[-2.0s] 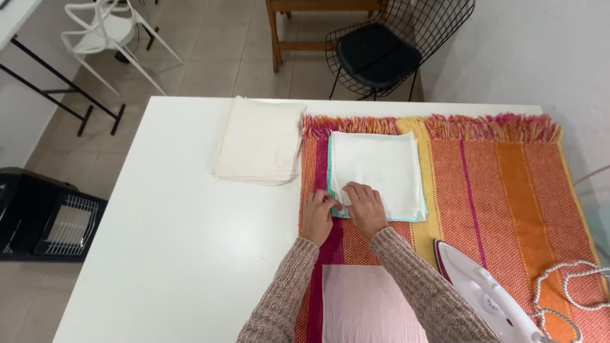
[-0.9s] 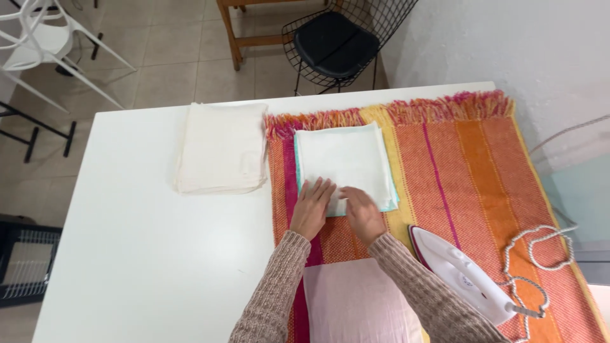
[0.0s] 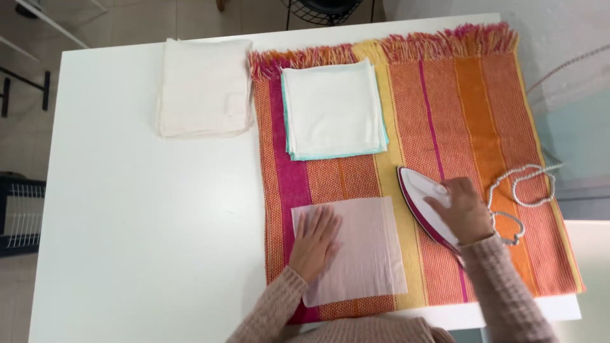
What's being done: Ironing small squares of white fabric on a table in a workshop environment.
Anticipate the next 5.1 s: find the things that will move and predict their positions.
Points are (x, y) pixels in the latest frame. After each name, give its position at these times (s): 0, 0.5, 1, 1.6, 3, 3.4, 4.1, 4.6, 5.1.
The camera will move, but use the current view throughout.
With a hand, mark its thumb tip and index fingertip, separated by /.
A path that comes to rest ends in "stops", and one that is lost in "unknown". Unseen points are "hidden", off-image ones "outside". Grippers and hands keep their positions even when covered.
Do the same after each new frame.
white and magenta iron: (434, 208) (376, 221) (340, 286) (412, 261) (468, 213) stops
left hand: (339, 240)/(339, 215) (336, 293)/(335, 266) (265, 295)/(252, 277) (345, 263)/(335, 237) (310, 223)/(306, 199) (305, 216)/(306, 212) (310, 219)/(307, 210) (378, 206)/(376, 201) (379, 207)/(385, 206)
right hand: (428, 199)/(442, 183) (370, 220)/(383, 202) (332, 303)/(341, 283) (410, 255)/(421, 246) (456, 194)/(487, 169) (324, 214)/(321, 197) (381, 211)/(383, 195) (391, 204)/(392, 197) (394, 203)/(396, 199)

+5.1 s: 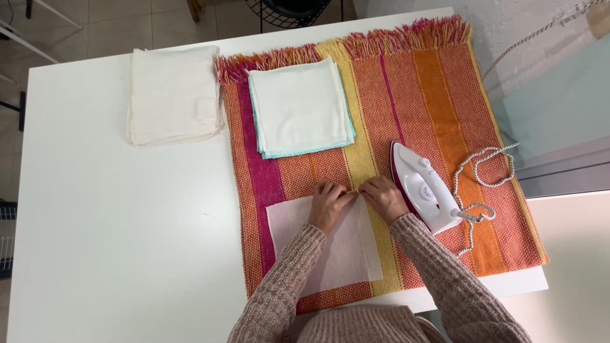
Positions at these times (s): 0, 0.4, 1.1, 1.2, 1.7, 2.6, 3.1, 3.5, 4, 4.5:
white and magenta iron: (424, 190) (424, 190) (421, 190) (413, 195) (392, 212) (397, 189) (386, 184) (376, 183) (361, 184) (346, 185)
left hand: (347, 196)/(353, 194) (346, 198)/(353, 195) (349, 197)/(356, 195) (350, 197)/(356, 195) (348, 200)/(352, 195) (335, 193)/(337, 186) (327, 195)/(331, 193) (315, 195)/(319, 192) (308, 199)/(313, 195) (294, 200)/(299, 198)
right hand: (360, 191)/(362, 187) (359, 190)/(359, 189) (418, 179)/(430, 187) (408, 182)/(422, 182) (383, 207)/(397, 203) (398, 194)/(402, 179) (390, 192)/(393, 177) (379, 191)/(385, 176) (361, 190)/(367, 176) (345, 190)/(356, 177)

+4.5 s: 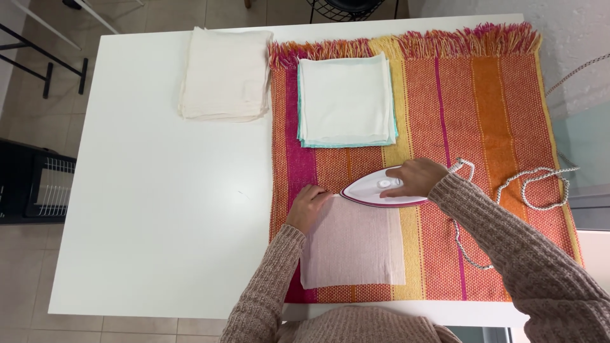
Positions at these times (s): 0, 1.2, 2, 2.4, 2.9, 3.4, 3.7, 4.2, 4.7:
white and magenta iron: (386, 188) (359, 189) (352, 187) (340, 187) (335, 189) (339, 198) (333, 197) (329, 195) (327, 195)
left hand: (326, 196)/(331, 195) (307, 198)/(310, 197) (291, 197)/(297, 195) (288, 198)/(295, 195) (272, 202)/(274, 187) (275, 213)/(277, 202) (271, 212)/(274, 203) (267, 212)/(268, 199) (268, 208)/(268, 197)
right hand: (382, 193)/(394, 182) (355, 193)/(367, 178) (347, 192)/(360, 177) (333, 192)/(347, 178) (324, 194)/(338, 181) (328, 203)/(333, 178) (323, 201)/(329, 179) (318, 200)/(324, 176) (317, 198)/(328, 179)

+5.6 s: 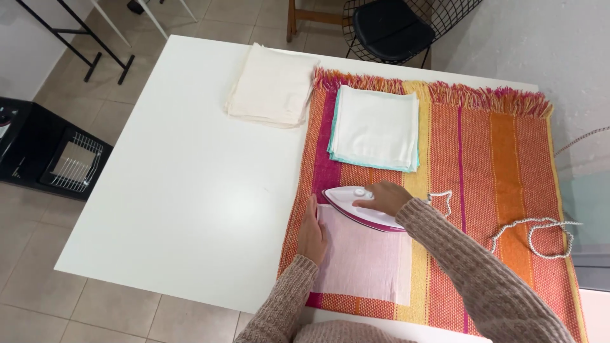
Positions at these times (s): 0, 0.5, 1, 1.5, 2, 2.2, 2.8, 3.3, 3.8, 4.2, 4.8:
white and magenta iron: (367, 208) (420, 218) (382, 212) (339, 204) (362, 208) (395, 217) (474, 228) (486, 237) stops
sheer pinkish-white fabric square: (362, 252) (362, 252) (362, 252) (362, 252) (362, 252) (362, 252) (362, 252) (366, 260) (364, 244) (364, 232) (368, 240)
left hand: (319, 221)/(312, 198) (337, 221)/(324, 198) (332, 218)/(320, 196) (294, 214)/(283, 191) (316, 215)/(311, 193) (327, 218)/(322, 194) (333, 222)/(326, 204) (336, 225)/(337, 217) (334, 205)/(332, 194) (330, 204)/(306, 185) (326, 269)/(317, 251)
right hand: (354, 204)/(365, 192) (413, 210)/(425, 201) (374, 209)/(384, 197) (329, 202)/(340, 192) (350, 202)/(363, 193) (381, 208)/(396, 200) (466, 210)/(484, 213) (362, 227)/(363, 207) (403, 216)/(403, 209) (403, 225)/(416, 215) (412, 294)/(418, 279)

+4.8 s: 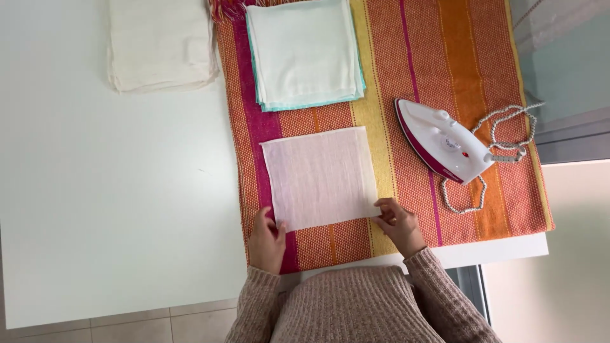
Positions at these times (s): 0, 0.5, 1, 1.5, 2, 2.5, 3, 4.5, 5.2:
white and magenta iron: (443, 141) (443, 141) (443, 141) (443, 141) (437, 156) (434, 242) (428, 233) (401, 228) (389, 227)
left hand: (284, 221)/(270, 207) (373, 218)/(372, 210) (370, 214)/(375, 210) (369, 211)/(378, 209) (364, 216)/(374, 212) (364, 214)/(375, 210) (362, 217)/(367, 208) (339, 221)/(338, 221) (332, 223)/(330, 220)
right hand: (374, 218)/(378, 203) (379, 215)/(381, 210) (385, 210)/(388, 206) (392, 202)/(391, 201) (431, 144)/(450, 162) (435, 249)/(446, 240) (428, 244)/(439, 229) (402, 240)/(412, 226) (389, 241)/(399, 224)

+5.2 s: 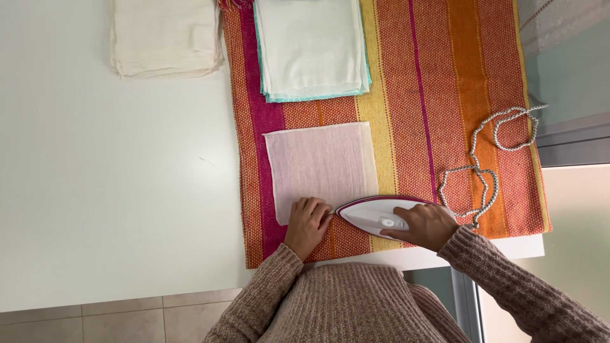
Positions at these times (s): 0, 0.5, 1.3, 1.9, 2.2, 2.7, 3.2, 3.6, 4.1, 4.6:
white and magenta iron: (387, 218) (383, 217) (378, 216) (377, 215) (372, 215) (347, 212) (331, 212) (318, 215) stops
left hand: (331, 213)/(329, 210) (321, 213)/(316, 212) (281, 215)/(282, 210) (282, 212)/(277, 213) (280, 212)/(276, 214) (279, 212)/(274, 214) (273, 214)/(269, 215) (241, 195)/(244, 192) (235, 189)/(235, 186) (234, 189)/(235, 187)
right hand: (387, 232)/(398, 216) (382, 231)/(393, 214) (376, 227)/(388, 211) (376, 227)/(388, 212) (371, 229)/(381, 212) (345, 227)/(357, 209) (331, 226)/(342, 210) (314, 229)/(327, 210) (311, 227)/(324, 209) (310, 227)/(325, 212)

